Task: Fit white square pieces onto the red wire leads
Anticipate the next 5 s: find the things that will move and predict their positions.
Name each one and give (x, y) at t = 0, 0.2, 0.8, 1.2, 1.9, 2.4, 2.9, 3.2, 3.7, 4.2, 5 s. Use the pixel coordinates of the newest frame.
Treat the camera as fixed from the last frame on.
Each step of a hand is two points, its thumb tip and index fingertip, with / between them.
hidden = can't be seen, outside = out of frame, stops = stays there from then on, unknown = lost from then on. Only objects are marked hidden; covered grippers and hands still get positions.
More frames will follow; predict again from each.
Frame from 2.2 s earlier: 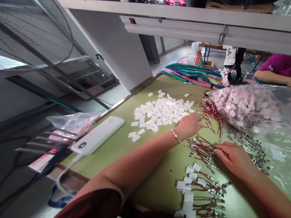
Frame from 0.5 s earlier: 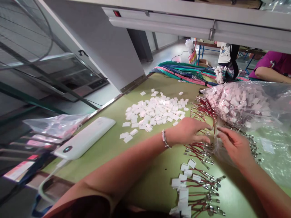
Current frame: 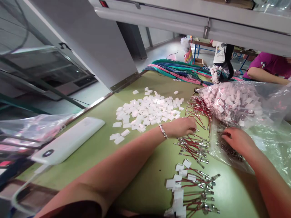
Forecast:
red wire lead: (196, 130) (195, 128) (204, 132) (206, 134) (204, 143) hidden hidden hidden hidden hidden hidden
red wire lead: hidden hidden hidden hidden hidden (204, 128) (202, 127) (204, 134) (205, 135) hidden hidden
small metal sleeve: hidden hidden (214, 132) (211, 133) (207, 142) hidden hidden hidden hidden hidden hidden
left hand: (195, 133)/(193, 134) (194, 131)/(194, 132) (202, 133)/(206, 137) (201, 136)/(204, 140) (196, 140)/(200, 145) (204, 129)/(201, 133) (203, 128)/(200, 135) (205, 134)/(201, 141) (201, 135)/(202, 141) (199, 128)/(205, 128) (202, 128)/(200, 132)
right hand: (225, 135)/(225, 137) (223, 135)/(224, 137) (217, 134)/(213, 134) (213, 136)/(208, 137) (209, 142)/(210, 148) (212, 138)/(209, 140) (223, 134)/(223, 136) (213, 136)/(213, 139) (212, 138)/(209, 141) (209, 139)/(207, 142) (222, 143)/(224, 146)

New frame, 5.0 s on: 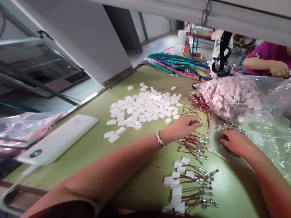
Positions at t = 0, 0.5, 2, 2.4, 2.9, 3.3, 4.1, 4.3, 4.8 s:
red wire lead: (201, 124) (202, 130) hidden hidden hidden hidden hidden hidden hidden
left hand: (200, 125)/(198, 129) (203, 131)/(198, 137) (188, 118)/(197, 114) (183, 120)/(192, 111) (191, 114)/(197, 108) (204, 131)/(202, 135) (192, 148)/(201, 127) (193, 147)/(200, 130) (190, 125)/(194, 120)
right hand: (220, 140)/(223, 142) (217, 131)/(214, 132) (226, 130)/(226, 133) (223, 130)/(223, 133) (217, 130)/(214, 130) (211, 133)/(208, 135) (211, 133)/(208, 132) (210, 139)/(206, 135) (208, 148)/(204, 145)

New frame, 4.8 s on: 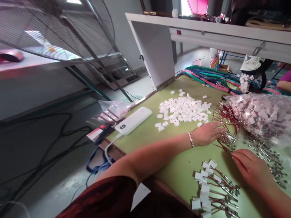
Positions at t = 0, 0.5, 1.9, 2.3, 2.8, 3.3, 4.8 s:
white square piece: hidden (201, 124) (216, 148) (210, 160) stops
white square piece: hidden hidden hidden hidden (207, 126) (214, 133) (210, 152)
red wire lead: (225, 149) (216, 142) (220, 148) (219, 161) hidden hidden hidden
red wire lead: hidden hidden hidden hidden (218, 139) (221, 138) (219, 159)
left hand: (220, 132)/(223, 128) (200, 125)/(200, 125) (222, 148)/(218, 147) (209, 124)/(207, 123) (207, 126)/(209, 125) (216, 132)/(217, 131) (197, 121)/(201, 121)
right hand: (235, 158)/(232, 154) (219, 144)/(218, 146) (219, 148)/(221, 156) (218, 150)/(216, 155) (220, 139)/(220, 142) (225, 141)/(224, 142) (221, 142)/(221, 144)

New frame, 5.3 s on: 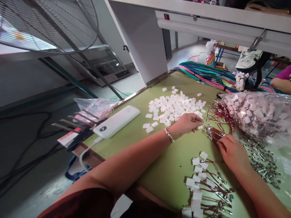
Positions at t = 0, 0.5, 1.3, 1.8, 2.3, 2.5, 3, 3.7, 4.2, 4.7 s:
white square piece: (200, 127) (205, 130) (208, 137) (207, 140) (213, 138) (212, 136) (214, 143) (204, 155) stops
white square piece: hidden hidden hidden hidden hidden hidden hidden hidden (208, 128) (211, 135)
red wire lead: (216, 140) (213, 141) (213, 143) (214, 146) (219, 143) (218, 142) (218, 146) (214, 162) stops
left hand: (202, 124)/(202, 124) (205, 128)/(208, 127) (210, 137)/(208, 136) (211, 139)/(209, 139) (215, 136)/(213, 136) (214, 136)/(213, 135) (218, 142)/(214, 142) (201, 120)/(201, 121) (208, 128)/(208, 128) (213, 133)/(213, 134)
right hand: (219, 142)/(219, 145) (218, 145)/(216, 146) (216, 147)/(215, 150) (215, 148)/(216, 157) (219, 144)/(222, 152) (220, 142)/(222, 150) (217, 148)/(218, 155) (217, 144)/(217, 146) (219, 140)/(218, 144) (221, 143)/(219, 144)

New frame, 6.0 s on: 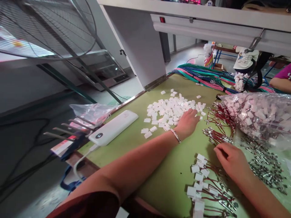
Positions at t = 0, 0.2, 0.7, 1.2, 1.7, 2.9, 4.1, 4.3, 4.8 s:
white square piece: hidden hidden (208, 133) (212, 139) (214, 147) (199, 157) hidden hidden hidden
white square piece: hidden hidden hidden hidden hidden (207, 130) (201, 157) (202, 154) (202, 154)
red wire lead: hidden (212, 143) (217, 143) (217, 146) (219, 150) hidden hidden hidden hidden
red wire lead: hidden hidden hidden hidden hidden (220, 142) (206, 159) hidden hidden
left hand: (197, 120)/(198, 120) (191, 124)/(197, 121) (207, 130)/(208, 129) (214, 137)/(213, 136) (217, 145)/(216, 145) (208, 129)/(209, 127) (206, 125)/(208, 119) (200, 124)/(201, 125) (197, 123)/(200, 125)
right hand: (215, 150)/(214, 154) (217, 148)/(217, 150) (220, 146)/(220, 149) (218, 148)/(220, 156) (216, 150)/(219, 158) (223, 144)/(223, 149) (210, 157)/(207, 161) (217, 146)/(215, 146) (215, 146)/(216, 147)

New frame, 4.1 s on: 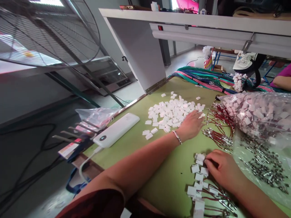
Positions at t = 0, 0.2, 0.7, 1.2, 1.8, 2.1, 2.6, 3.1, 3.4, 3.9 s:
white square piece: hidden hidden hidden (209, 133) (211, 144) (212, 144) (213, 148) (200, 151) stops
white square piece: hidden hidden hidden hidden (188, 125) (188, 125) (188, 125) (191, 128) (201, 128) (207, 134)
red wire lead: hidden hidden (208, 147) (216, 141) (222, 152) (220, 153) (219, 152) hidden hidden hidden
red wire lead: hidden hidden hidden hidden hidden hidden hidden (209, 143) (216, 143) (216, 143)
left hand: (205, 125)/(207, 120) (200, 125)/(201, 125) (197, 124)/(200, 125) (211, 136)/(211, 131) (212, 149)/(216, 146) (214, 149)/(218, 146) (214, 156)/(217, 148) (192, 130)/(192, 129) (203, 130)/(202, 129) (207, 137)/(206, 135)
right hand: (210, 157)/(207, 161) (217, 146)/(215, 146) (216, 146)/(216, 147) (220, 142)/(220, 145) (218, 146)/(218, 154) (220, 148)/(220, 158) (216, 152)/(222, 163) (214, 145)/(213, 146) (219, 146)/(218, 148) (218, 147)/(217, 149)

